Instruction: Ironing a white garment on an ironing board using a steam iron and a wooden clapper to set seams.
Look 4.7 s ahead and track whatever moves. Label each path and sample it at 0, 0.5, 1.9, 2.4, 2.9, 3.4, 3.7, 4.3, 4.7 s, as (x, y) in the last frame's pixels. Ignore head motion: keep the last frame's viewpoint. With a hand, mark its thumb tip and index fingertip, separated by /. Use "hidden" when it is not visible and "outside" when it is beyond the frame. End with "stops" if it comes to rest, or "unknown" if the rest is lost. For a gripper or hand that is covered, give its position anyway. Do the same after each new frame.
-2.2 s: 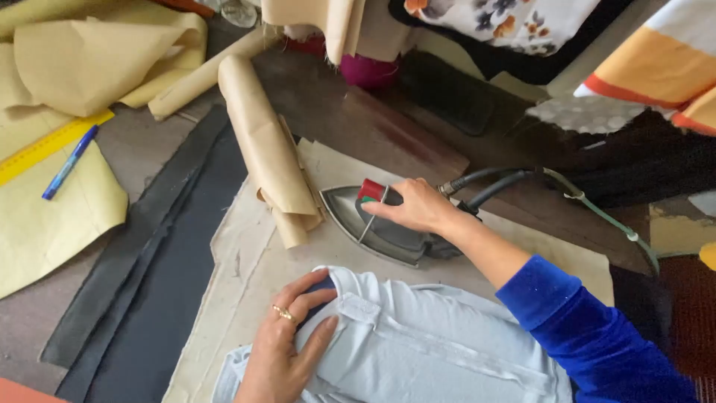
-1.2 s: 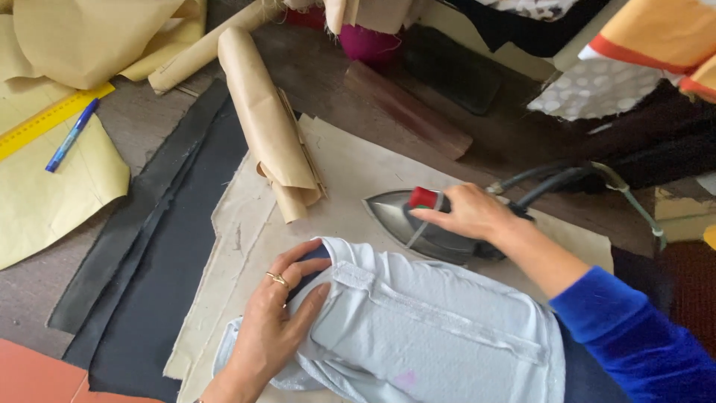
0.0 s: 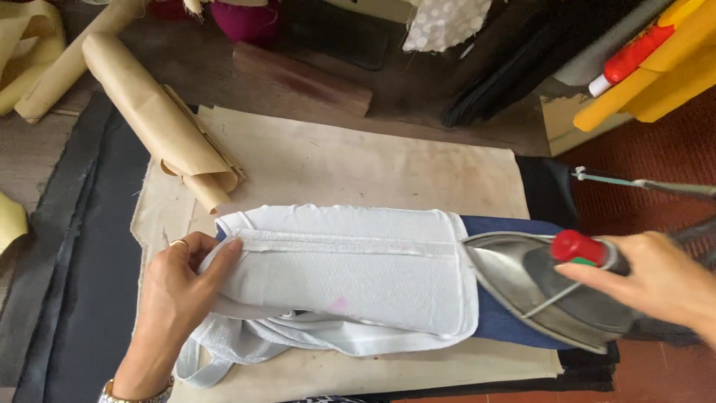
steam iron with red knob: (571, 291) (525, 290) (309, 252) (277, 231) (289, 211) (331, 256) (480, 280) (592, 293) (598, 215)
brown wooden clapper: (302, 78) (302, 78) (302, 78) (302, 78) (295, 84) (179, 77) (199, 211) (317, 257) (412, 250)
left hand: (236, 244)/(219, 274) (246, 243)/(225, 262) (137, 224)/(132, 209) (251, 84)/(269, 80) (286, 96)/(295, 67) (175, 126)/(150, 68) (193, 252)/(158, 196) (308, 282)/(310, 230) (400, 275)/(405, 229)
right hand: (564, 272)/(576, 281) (510, 282)/(527, 280) (271, 239)/(347, 233) (236, 245)/(291, 230) (241, 238)/(300, 217) (274, 244)/(353, 234) (431, 256)/(504, 247) (575, 264)/(622, 278) (564, 165)/(628, 199)

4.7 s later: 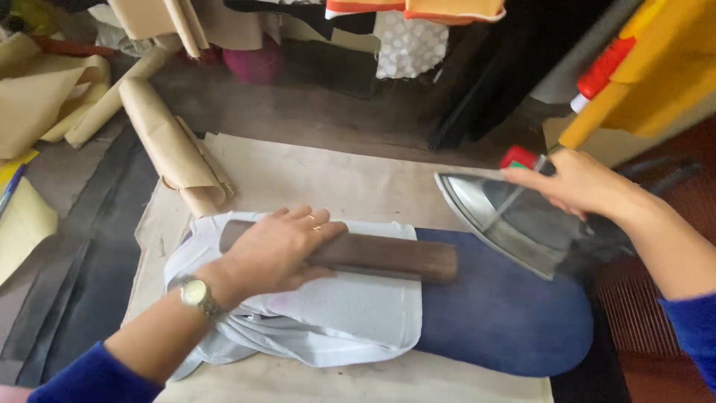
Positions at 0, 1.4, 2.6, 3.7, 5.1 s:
steam iron with red knob: (531, 222) (421, 191) stops
white garment: (313, 305) (312, 288) (283, 267) (311, 294) (305, 282)
brown wooden clapper: (339, 251) (98, 240) stops
left hand: (331, 276)/(339, 233) (172, 305)/(196, 279) (178, 167)/(185, 192) (195, 306)/(194, 323) (216, 218)/(244, 200)
right hand: (500, 173)/(564, 206) (407, 379)/(403, 366) (431, 240)/(410, 237) (498, 300)/(494, 292) (381, 220)/(389, 224)

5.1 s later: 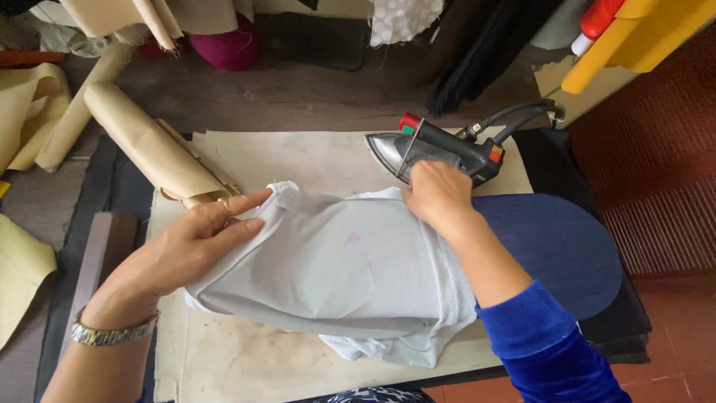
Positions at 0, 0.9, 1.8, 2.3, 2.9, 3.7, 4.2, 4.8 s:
steam iron with red knob: (433, 152) (433, 152) (433, 152) (433, 152) (439, 150) (569, 265) (543, 178) (569, 257)
white garment: (341, 269) (389, 263) (391, 281) (388, 253) (388, 244) (374, 257) (383, 250) (376, 250)
left hand: (253, 222)/(274, 197) (247, 240)/(250, 241) (214, 277)/(216, 275) (219, 269)/(221, 267) (218, 277)/(213, 266) (220, 276)/(211, 263) (219, 276)/(211, 264) (220, 274)/(220, 261)
right hand: (408, 193)/(416, 196) (527, 319)/(532, 349) (589, 378)/(579, 363) (529, 185)/(519, 176) (416, 124)/(426, 132) (562, 250)/(562, 242) (508, 122)/(560, 141) (562, 233)/(609, 254)

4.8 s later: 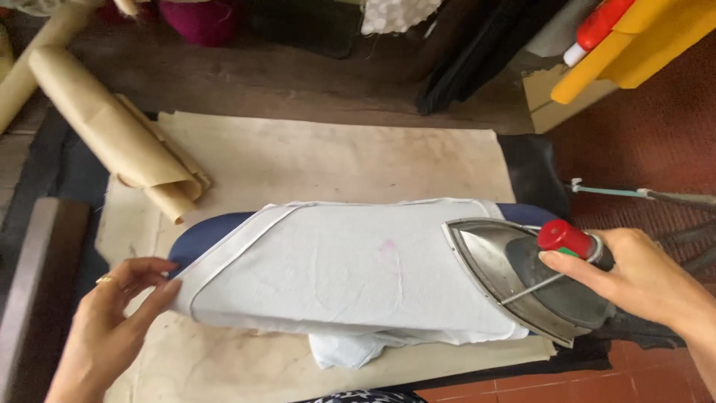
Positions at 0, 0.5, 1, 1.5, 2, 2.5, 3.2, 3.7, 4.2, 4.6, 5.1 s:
steam iron with red knob: (548, 280) (436, 279) (333, 268) (163, 325) (338, 307) (439, 314) (457, 279) (555, 270) (505, 161) (487, 155) (474, 164)
white garment: (352, 272) (307, 312) (301, 354) (312, 367) (312, 367) (329, 300) (347, 280) stops
brown wooden clapper: (39, 293) (39, 293) (39, 293) (39, 293) (39, 293) (39, 293) (39, 293) (207, 257) (348, 227) (445, 206) (459, 261)
left hand: (174, 286)/(174, 271) (169, 296)/(170, 280) (148, 304)/(154, 289) outside (99, 323)/(94, 312) (167, 311)/(168, 296) unknown
right hand: (545, 258)/(590, 283) (404, 252)/(470, 266) (296, 227)/(367, 228) (97, 351)/(194, 314) (289, 298)/(369, 291) (413, 308)/(449, 305) (417, 274)/(465, 270) (556, 240)/(592, 262) (484, 107)/(523, 130) (460, 121)/(497, 144) (492, 133)/(496, 124)

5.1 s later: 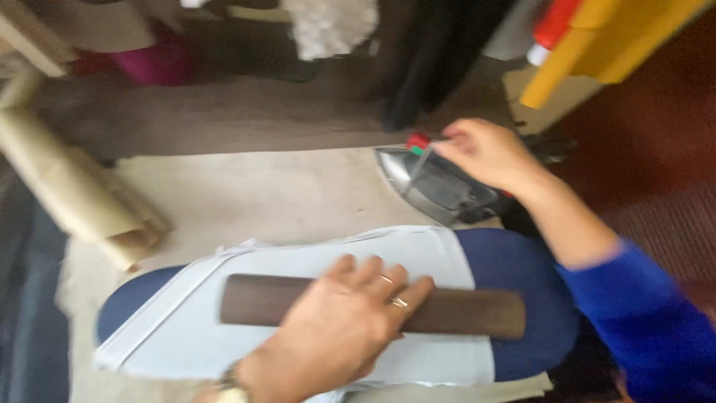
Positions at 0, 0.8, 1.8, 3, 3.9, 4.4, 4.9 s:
white garment: (296, 313) (276, 352) (253, 316) (251, 342) (262, 363) (282, 342) (275, 335)
brown wooden clapper: (371, 307) outside hidden (1, 377) stops
left hand: (379, 337)/(429, 282) (20, 356)/(5, 335) (105, 251)/(98, 277) (219, 390)/(215, 366) outside/(199, 400) (116, 356)/(110, 351) (115, 353)/(100, 333)
right hand: (435, 150)/(444, 138) (449, 249)/(455, 245) (450, 183)/(452, 180) (380, 382)/(376, 392) (454, 381)/(435, 359) (531, 394)/(526, 380) (386, 233)/(392, 237)

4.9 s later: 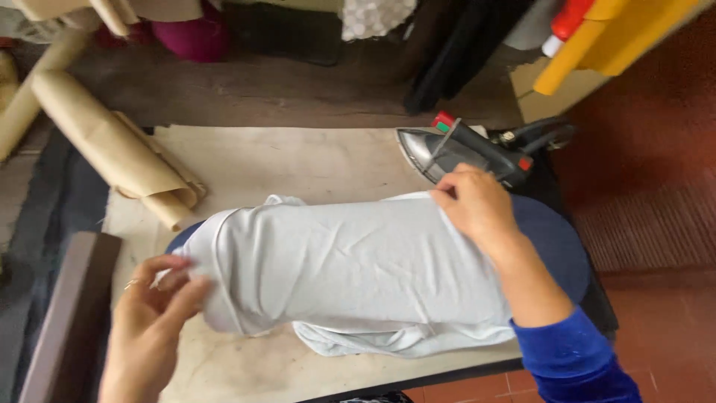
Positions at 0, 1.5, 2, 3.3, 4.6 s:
steam iron with red knob: (462, 153) (462, 153) (462, 153) (462, 153) (532, 122)
white garment: (352, 269) (368, 268) (360, 268) (361, 266) (335, 275)
left hand: (202, 285)/(187, 267) (216, 275)/(223, 248) (203, 260)/(202, 213) (205, 246)/(207, 229) (169, 263)/(167, 243)
right hand: (436, 192)/(439, 197) (445, 187)/(452, 192) (481, 179)/(479, 186) (491, 198)/(485, 189) (516, 83)/(543, 112)

